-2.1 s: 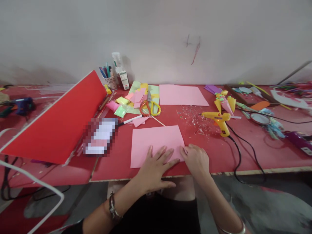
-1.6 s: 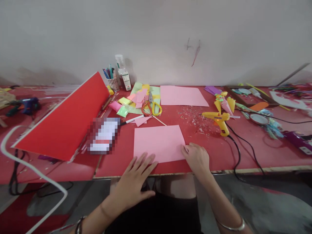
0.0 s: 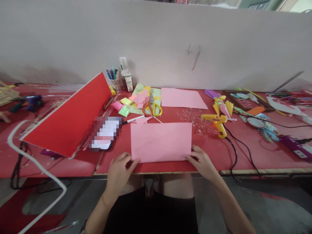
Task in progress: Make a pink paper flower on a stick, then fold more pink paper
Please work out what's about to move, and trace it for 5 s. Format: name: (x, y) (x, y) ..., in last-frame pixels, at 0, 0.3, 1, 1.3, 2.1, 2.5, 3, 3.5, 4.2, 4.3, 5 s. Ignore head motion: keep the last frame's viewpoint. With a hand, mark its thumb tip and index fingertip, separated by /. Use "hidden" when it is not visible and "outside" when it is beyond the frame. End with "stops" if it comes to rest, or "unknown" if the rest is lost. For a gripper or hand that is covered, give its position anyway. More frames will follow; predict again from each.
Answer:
folded pink paper sheet: (161, 142) (159, 145) (158, 145) (158, 145) (157, 144) (157, 145) (158, 144) (162, 143) (165, 134) (163, 135) (160, 145)
left hand: (137, 158)/(132, 166) (136, 158)/(131, 165) (136, 157)/(129, 165) (137, 158)/(130, 165) (177, 178)/(179, 158) (163, 185)/(168, 160) (143, 176)/(152, 161) (138, 158)/(135, 147) (143, 159)/(149, 156) (140, 159)/(148, 157) (137, 164)/(145, 162)
right hand: (183, 153)/(183, 161) (182, 152)/(187, 161) (183, 152)/(188, 161) (184, 152)/(187, 161) (183, 152)/(187, 161) (182, 152)/(187, 161) (182, 152)/(184, 156) (193, 142)/(190, 143) (191, 141)/(191, 140) (192, 145)/(191, 145) (186, 156)/(182, 159)

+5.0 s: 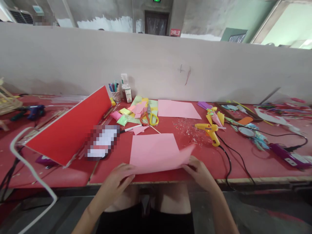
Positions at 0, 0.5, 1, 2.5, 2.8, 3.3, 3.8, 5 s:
folded pink paper sheet: (156, 153) (154, 152) (154, 151) (153, 150) (154, 150) (162, 144) (159, 147) (159, 152)
left hand: (132, 173)/(140, 171) (134, 161)/(131, 170) (134, 157)/(130, 163) (174, 185)/(175, 162) (169, 185)/(168, 162) (147, 150)/(144, 134) (147, 133)/(148, 131) (149, 127)/(147, 131)
right hand: (181, 164)/(177, 168) (177, 154)/(180, 165) (178, 153)/(178, 159) (177, 153)/(177, 158) (177, 152)/(178, 159) (186, 142)/(183, 143) (181, 129)/(177, 134) (169, 118)/(166, 119)

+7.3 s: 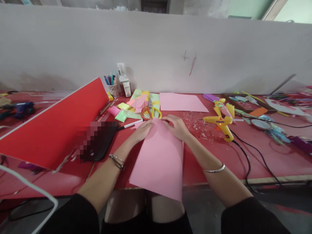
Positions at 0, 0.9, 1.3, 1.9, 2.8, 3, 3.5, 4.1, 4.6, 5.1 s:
folded pink paper sheet: (159, 158) (164, 163) (163, 160) (162, 155) (158, 140) (158, 141) (159, 143) (158, 141) (158, 139) (157, 134)
left hand: (152, 124)/(156, 120) (158, 122)/(163, 125) (162, 128)/(163, 133) (160, 129)/(158, 134) (150, 119)/(146, 125) (150, 121)/(145, 126) (151, 122)/(145, 127) (150, 122)/(146, 124) (153, 123)/(153, 123) (150, 121)/(149, 121)
right hand: (164, 122)/(159, 121) (159, 126)/(153, 121) (163, 122)/(158, 118) (166, 119)/(166, 120) (171, 112)/(170, 120) (172, 111)/(173, 121) (174, 110)/(178, 121) (169, 115)/(169, 126) (171, 112)/(172, 124) (168, 115)/(169, 126)

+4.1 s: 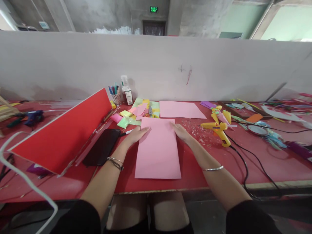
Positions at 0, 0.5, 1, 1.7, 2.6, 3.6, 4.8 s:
folded pink paper sheet: (158, 147) (158, 144) (156, 140) (159, 133) (157, 129) (156, 126) (147, 138)
left hand: (150, 128)/(146, 130) (152, 129)/(153, 129) (150, 127)/(149, 127) (153, 130)/(153, 129) (149, 126)/(149, 127) (149, 126)/(148, 128) (141, 138)/(141, 133)
right hand: (167, 122)/(168, 132) (169, 119)/(171, 130) (166, 122)/(168, 132) (170, 119)/(169, 129) (166, 122)/(163, 130) (164, 124)/(163, 130) (158, 131)/(157, 134)

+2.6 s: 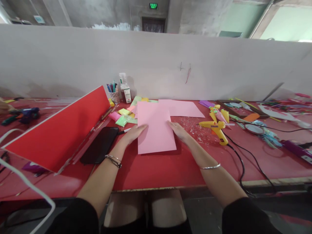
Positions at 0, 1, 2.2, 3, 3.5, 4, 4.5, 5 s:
folded pink paper sheet: (156, 127) (155, 124) (146, 136) (162, 154) (170, 168) (174, 163) (172, 167) (153, 165)
left hand: (147, 124)/(148, 126) (147, 124)/(147, 127) (139, 136)/(140, 131) (142, 137)/(141, 124) (151, 139)/(147, 142) (147, 136)/(143, 139) (158, 139)/(149, 146) (138, 141)/(128, 147)
right hand: (165, 120)/(162, 128) (163, 123)/(161, 128) (156, 129)/(156, 133) (159, 131)/(159, 136) (162, 141)/(164, 147) (170, 137)/(172, 142) (165, 140)/(164, 143) (186, 143)/(188, 145)

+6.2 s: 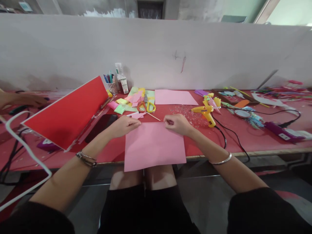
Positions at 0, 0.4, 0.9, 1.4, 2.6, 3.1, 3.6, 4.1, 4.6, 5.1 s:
folded pink paper sheet: (155, 145) (149, 147) (146, 147) (156, 148) (159, 147) (152, 144) (148, 145) (147, 144) (161, 133) (153, 120)
left hand: (142, 124)/(130, 129) (137, 127)/(126, 133) (148, 124)/(144, 128) (137, 126)/(134, 131) (153, 127)/(142, 137) (144, 127)/(134, 135) unknown
right hand: (168, 124)/(167, 126) (174, 118)/(172, 120) (151, 125)/(155, 131) (160, 125)/(165, 131) (161, 125)/(162, 129) (176, 120)/(178, 124) (160, 125)/(160, 127) (158, 122)/(161, 127) (175, 116)/(177, 121) (174, 113)/(174, 115)

